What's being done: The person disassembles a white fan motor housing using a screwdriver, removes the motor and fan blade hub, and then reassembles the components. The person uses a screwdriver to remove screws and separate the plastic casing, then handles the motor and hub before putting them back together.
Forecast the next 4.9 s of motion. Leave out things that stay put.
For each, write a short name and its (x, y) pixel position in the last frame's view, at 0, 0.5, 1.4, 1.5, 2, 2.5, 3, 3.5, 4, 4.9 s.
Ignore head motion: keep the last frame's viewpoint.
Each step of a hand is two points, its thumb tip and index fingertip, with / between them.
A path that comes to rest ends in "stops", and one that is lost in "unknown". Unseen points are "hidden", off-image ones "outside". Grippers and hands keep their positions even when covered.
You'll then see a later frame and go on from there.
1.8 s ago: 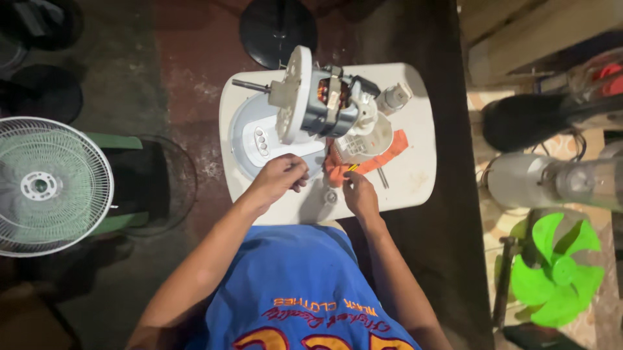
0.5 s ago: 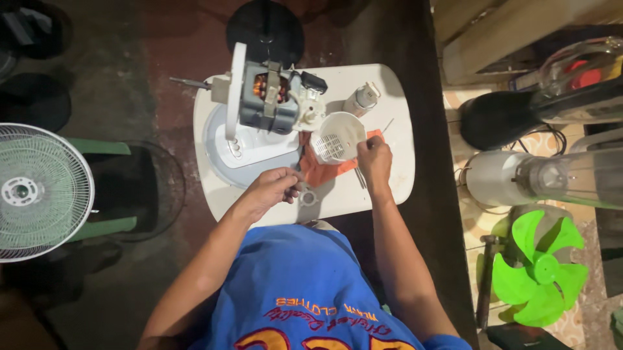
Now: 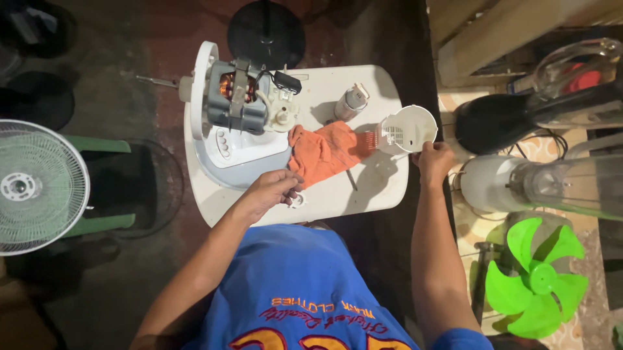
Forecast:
white fan body with motor and grey base: (238, 117) (238, 117) (229, 119) (228, 119) (230, 125) (209, 107) (215, 121) (218, 117) (216, 118) (221, 126)
white vented plastic motor cover: (407, 130) (389, 121) stops
screwdriver with yellow and black handle: (416, 135) (458, 134) hidden hidden hidden hidden hidden hidden (354, 190) (355, 192)
left hand: (294, 180)/(301, 183) (279, 174)/(287, 176) (251, 146)/(237, 117) (258, 145)/(234, 111) (256, 137)/(250, 98) (253, 131)/(253, 114) (251, 149)/(260, 133) (252, 142)/(261, 134) (282, 164)/(288, 142) (311, 169)/(304, 152)
right hand: (428, 142)/(425, 145) (443, 130)/(439, 128) (215, 133)/(230, 60) (211, 135)/(226, 60) (237, 142)/(250, 79) (349, 173)/(365, 146) (330, 192)/(333, 180) (333, 199)/(330, 185) (337, 191)/(346, 175) (342, 192)/(345, 179)

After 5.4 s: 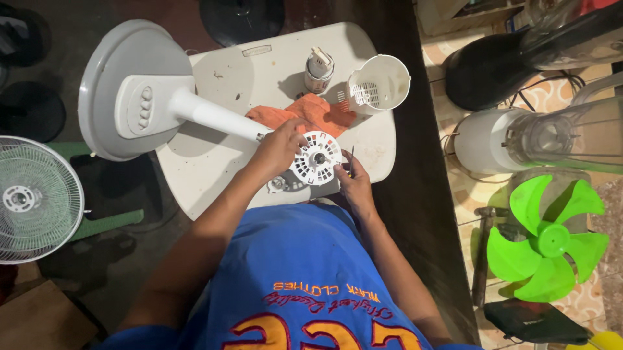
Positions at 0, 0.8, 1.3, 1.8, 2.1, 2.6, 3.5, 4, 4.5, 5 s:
white fan body with motor and grey base: (200, 109) (192, 106) (192, 106) (191, 104) (191, 106) (186, 107) (188, 107) (190, 106) (190, 106) (184, 107)
screwdriver with yellow and black handle: (351, 163) (333, 159) (335, 161) (336, 159) (338, 159) (340, 155) (352, 148) (326, 146) (338, 140) (334, 130)
left hand: (298, 135)/(301, 125) (310, 132)/(318, 133) (312, 131)/(320, 133) (316, 135)/(322, 136) (320, 137)/(325, 136) (298, 121)/(300, 112) (297, 147)/(294, 130) (299, 145)/(296, 132) (296, 143)/(297, 128) (320, 137)/(322, 130)
right hand: (336, 166)/(339, 152) (332, 169)/(330, 150) (336, 170)/(332, 152) (338, 171)/(333, 153) (343, 168)/(336, 157) (346, 168)/(341, 156) (346, 157)/(346, 151) (321, 150)/(324, 142) (327, 139)/(328, 139) (329, 135)/(326, 137)

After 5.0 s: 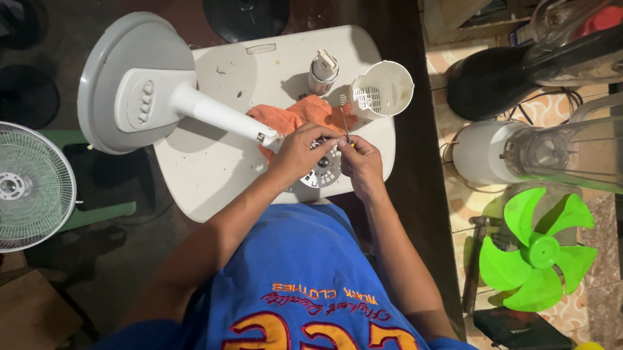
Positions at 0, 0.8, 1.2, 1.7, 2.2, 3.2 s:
screwdriver with yellow and black handle: (348, 136) (358, 155) (360, 159) (361, 161) (360, 160) (344, 157)
left hand: (335, 143)/(337, 136) (325, 137)/(327, 133) (328, 141)/(330, 138) (329, 141)/(333, 136) (331, 143)/(335, 138) (323, 153)/(326, 149)
right hand: (343, 142)/(338, 143) (362, 164)/(360, 155) (365, 165)/(361, 157) (366, 166)/(362, 160) (365, 167)/(363, 159) (347, 161)/(345, 154)

